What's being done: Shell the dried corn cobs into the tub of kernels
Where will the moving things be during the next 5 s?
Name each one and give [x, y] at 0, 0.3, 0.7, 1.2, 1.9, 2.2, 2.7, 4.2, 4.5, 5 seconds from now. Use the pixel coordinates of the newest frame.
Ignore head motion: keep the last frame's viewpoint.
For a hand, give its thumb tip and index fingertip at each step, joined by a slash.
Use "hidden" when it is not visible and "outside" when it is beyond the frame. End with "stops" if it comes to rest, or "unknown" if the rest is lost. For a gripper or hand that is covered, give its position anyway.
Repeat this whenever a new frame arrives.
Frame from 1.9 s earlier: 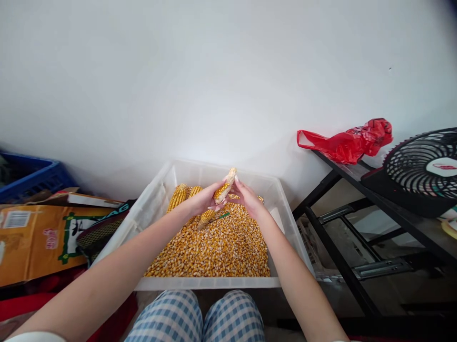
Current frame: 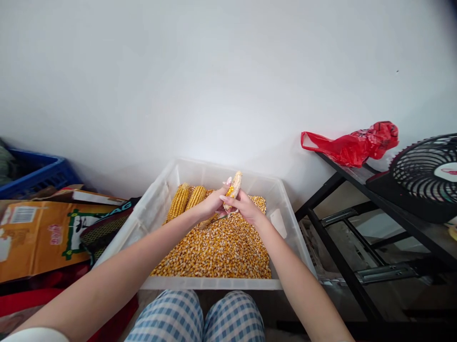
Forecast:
left hand: [232, 181]/[234, 202] [230, 179]/[233, 202] [231, 181]/[231, 205] [231, 180]/[231, 201] [243, 203]/[244, 195] [241, 204]/[241, 194] [238, 202]/[237, 196] [234, 203]/[240, 191] [235, 210]/[240, 202] [233, 209]/[238, 202]
right hand: [224, 200]/[225, 191] [231, 197]/[226, 191] [228, 198]/[224, 191] [231, 194]/[226, 187] [240, 180]/[232, 182] [235, 184]/[233, 182] [237, 185]/[233, 175] [230, 188]/[230, 184] stops

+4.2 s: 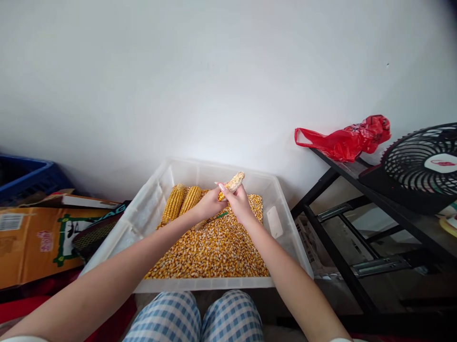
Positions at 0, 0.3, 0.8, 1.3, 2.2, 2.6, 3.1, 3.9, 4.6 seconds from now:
partly shelled corn cob: [231, 186] [230, 188] [230, 188] [231, 188] [234, 190] [233, 194] [237, 191] [218, 188] [219, 192]
left hand: [229, 202]/[235, 190] [229, 209]/[234, 201] [227, 209]/[232, 201] [235, 205]/[236, 189] [234, 196]/[232, 206] [229, 188]/[230, 204] [235, 194]/[237, 206] [216, 173]/[218, 177] [209, 170]/[223, 181]
right hand: [223, 187]/[224, 183] [223, 188]/[224, 185] [224, 187]/[223, 185] [236, 178]/[231, 181] [238, 180]/[236, 190] [243, 179]/[240, 189] [246, 181]/[242, 189] [222, 190]/[227, 187] [216, 192]/[216, 193]

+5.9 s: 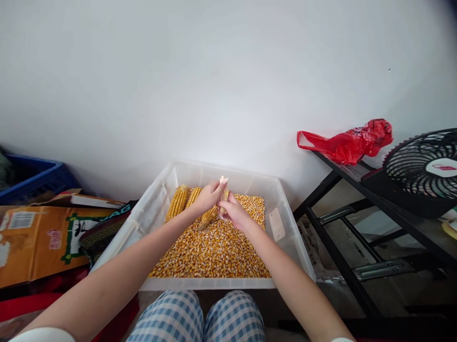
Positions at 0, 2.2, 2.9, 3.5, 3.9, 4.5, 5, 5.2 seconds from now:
full yellow corn cob: [210, 216] [214, 200] [208, 183] [209, 186] stops
small green-handled pick: hidden [239, 194] [235, 186] [235, 191] [235, 191] [234, 192] [229, 195] [228, 196]
left hand: [227, 182]/[223, 193] [218, 205]/[214, 206] [207, 167]/[220, 173] [211, 168]/[223, 174] [211, 168]/[223, 175] [210, 167]/[221, 177] [211, 170]/[219, 179] [212, 171]/[219, 181]
right hand: [217, 202]/[221, 196] [235, 194]/[235, 193] [236, 179]/[230, 185] [236, 186]/[232, 192] [234, 188]/[232, 192] [233, 190]/[230, 192] [225, 194]/[225, 199] [224, 195]/[223, 200]

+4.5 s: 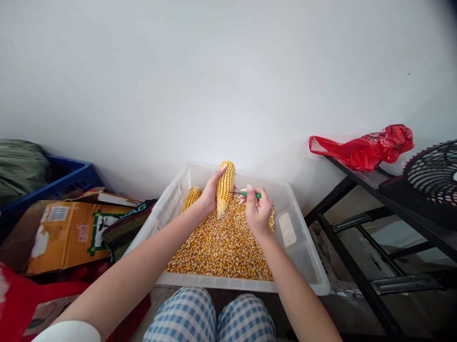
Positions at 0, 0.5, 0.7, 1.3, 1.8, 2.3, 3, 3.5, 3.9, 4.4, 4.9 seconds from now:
small green-handled pick: [248, 194] [243, 197] [243, 198] [249, 193] [250, 192] [251, 191] [249, 191] [248, 192] [247, 192] [245, 194] [240, 198]
right hand: [248, 193]/[245, 194] [240, 196]/[239, 201] [238, 196]/[238, 202] [249, 187]/[243, 194] [253, 185]/[245, 192] [256, 181]/[249, 191] [254, 184]/[247, 190] [251, 185]/[244, 192] [251, 184]/[244, 192] [248, 185]/[242, 194] [243, 187]/[238, 197]

